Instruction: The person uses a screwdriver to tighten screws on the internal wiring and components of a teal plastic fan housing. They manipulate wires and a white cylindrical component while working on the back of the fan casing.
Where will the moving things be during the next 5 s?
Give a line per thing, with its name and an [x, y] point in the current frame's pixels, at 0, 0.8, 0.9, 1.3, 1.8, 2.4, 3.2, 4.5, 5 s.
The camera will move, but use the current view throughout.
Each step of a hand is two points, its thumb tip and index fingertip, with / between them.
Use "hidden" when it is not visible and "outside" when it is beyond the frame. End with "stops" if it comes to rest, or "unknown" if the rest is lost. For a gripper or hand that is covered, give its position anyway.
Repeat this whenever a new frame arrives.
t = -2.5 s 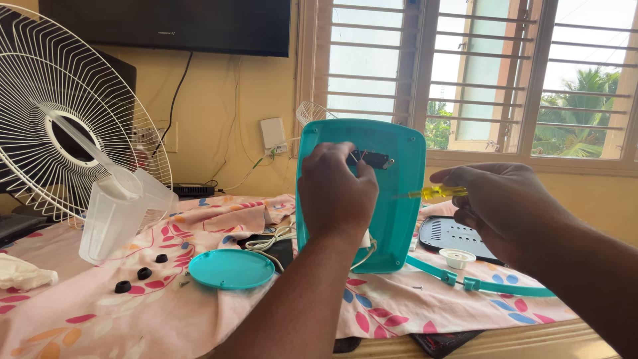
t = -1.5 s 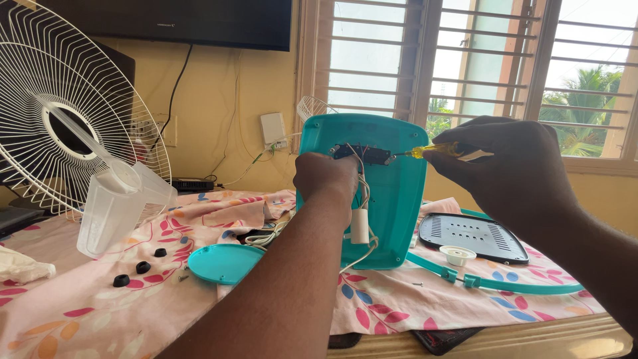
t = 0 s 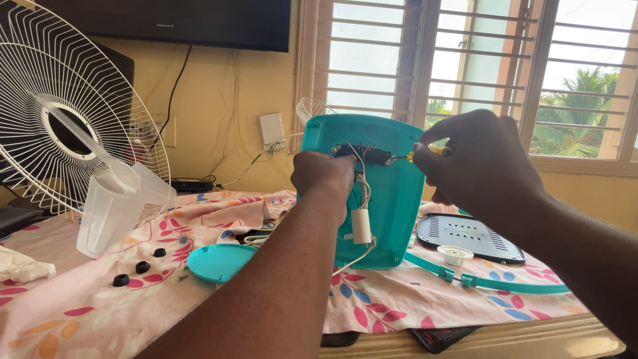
left hand: [354, 163]/[340, 167] [350, 168]/[337, 168] [347, 164]/[337, 166] [343, 149]/[334, 147] [345, 150]/[334, 150] [346, 150]/[337, 152] stops
right hand: [411, 149]/[418, 144] [426, 158]/[435, 151] [427, 164]/[431, 144] [434, 167]/[433, 149] [428, 166]/[428, 149] [430, 153]/[433, 155] [415, 155]/[434, 173] [421, 160]/[426, 156] [410, 164]/[417, 155]

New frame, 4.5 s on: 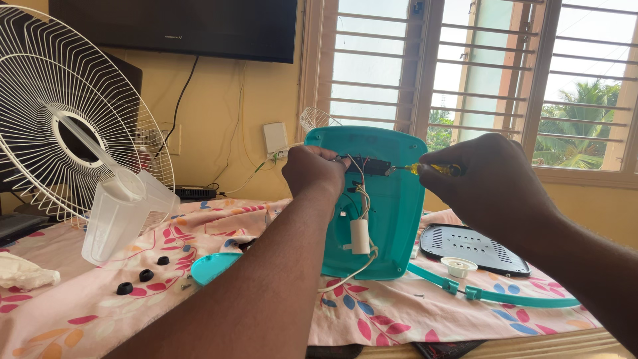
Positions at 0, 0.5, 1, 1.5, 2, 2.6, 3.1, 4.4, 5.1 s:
yellow-handled screwdriver: [427, 169] [425, 171] [421, 169] [425, 173] [414, 188] [405, 171] [417, 184] [413, 186] [415, 178]
right hand: [420, 170]/[426, 166] [409, 174]/[417, 165] [421, 155]/[424, 190] [438, 174]/[421, 181] [413, 173]/[399, 192] [417, 179]/[433, 170] [412, 171]/[402, 185] [419, 181]/[392, 191] [420, 175]/[408, 179]

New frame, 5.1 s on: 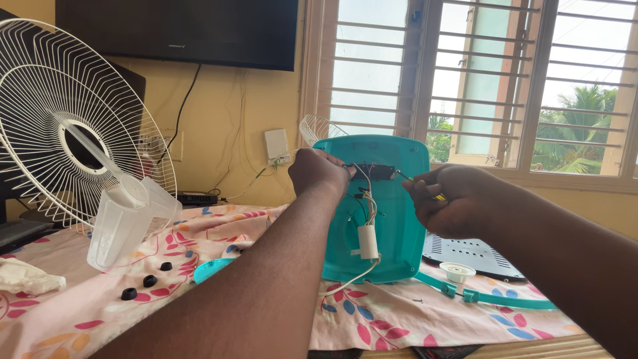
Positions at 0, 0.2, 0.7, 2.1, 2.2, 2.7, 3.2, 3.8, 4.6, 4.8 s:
yellow-handled screwdriver: [416, 182] [422, 186] [409, 178] [438, 175] [434, 179] [430, 176] [428, 177] [421, 175] [436, 177] [438, 161]
right hand: [421, 179]/[409, 183] [419, 176]/[407, 190] [413, 178]/[410, 180] [433, 187]/[433, 170] [428, 189]/[430, 177] [425, 189]/[427, 181] [425, 194]/[427, 183] [419, 176]/[433, 198] [449, 174]/[447, 181] [435, 165]/[434, 156]

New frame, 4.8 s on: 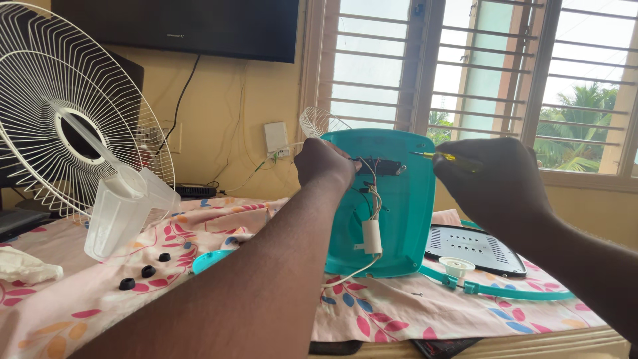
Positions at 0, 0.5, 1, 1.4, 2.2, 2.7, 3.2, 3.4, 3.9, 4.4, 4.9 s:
yellow-handled screwdriver: [442, 157] [430, 174] [427, 174] [427, 174] [437, 172] [428, 174] [427, 170] [428, 170] [426, 166] [406, 160] [383, 164]
right hand: [438, 160]/[438, 152] [419, 182]/[421, 170] [420, 187]/[417, 173] [419, 174]/[425, 187] [428, 175]/[432, 162] [426, 184]/[428, 188] [426, 165]/[424, 170] [436, 163]/[431, 173] [430, 161]/[425, 165] [415, 154]/[408, 155] [382, 167]/[382, 162]

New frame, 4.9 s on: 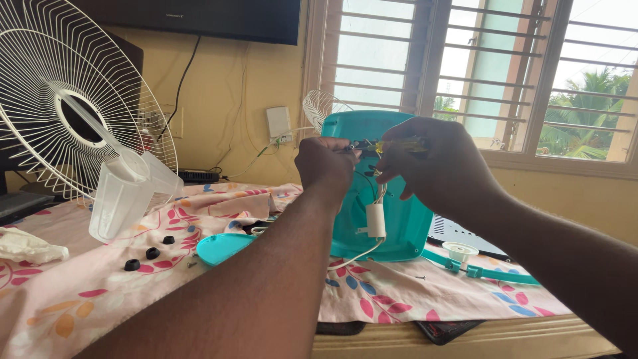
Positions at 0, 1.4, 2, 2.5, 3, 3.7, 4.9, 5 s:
yellow-handled screwdriver: [387, 147] [375, 143] [376, 136] [373, 144] [369, 154] [372, 156] hidden hidden
left hand: [356, 154]/[347, 146] [351, 154]/[349, 148] [344, 147]/[352, 147] [354, 147]/[361, 145] [363, 142]/[358, 149] [359, 140]/[357, 154] [358, 146]/[365, 147] [357, 146]/[362, 149]
right hand: [386, 149]/[385, 145] [365, 154]/[363, 150] [364, 122]/[377, 128] [360, 132]/[359, 141] [360, 160]/[377, 170] [358, 160]/[379, 172] [343, 149]/[379, 188] [341, 151]/[380, 188]

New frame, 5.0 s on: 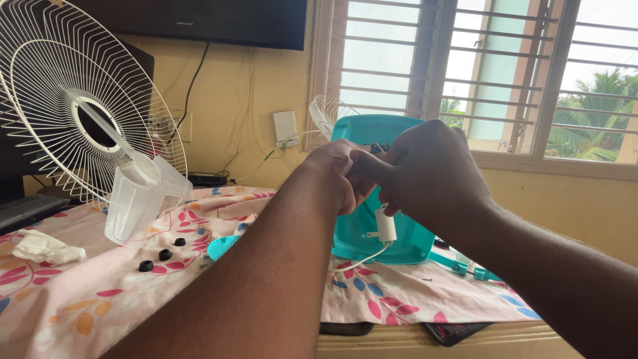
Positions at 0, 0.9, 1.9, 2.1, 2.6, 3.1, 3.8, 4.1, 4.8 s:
yellow-handled screwdriver: hidden hidden [380, 155] [374, 158] [383, 162] [381, 153] [372, 151] stops
left hand: [362, 151]/[367, 154] [360, 151]/[371, 151] [370, 144]/[370, 153] [370, 142]/[371, 154] [360, 149]/[375, 148] [370, 139]/[369, 151] [342, 151]/[351, 156] [340, 149]/[354, 154] [345, 152]/[360, 155]
right hand: [347, 157]/[385, 192] [357, 154]/[388, 183] [371, 162]/[397, 184] [373, 154]/[397, 199] [399, 155]/[388, 188] [369, 163]/[393, 185] [354, 152]/[386, 181] [370, 146]/[392, 187] [371, 149]/[391, 189]

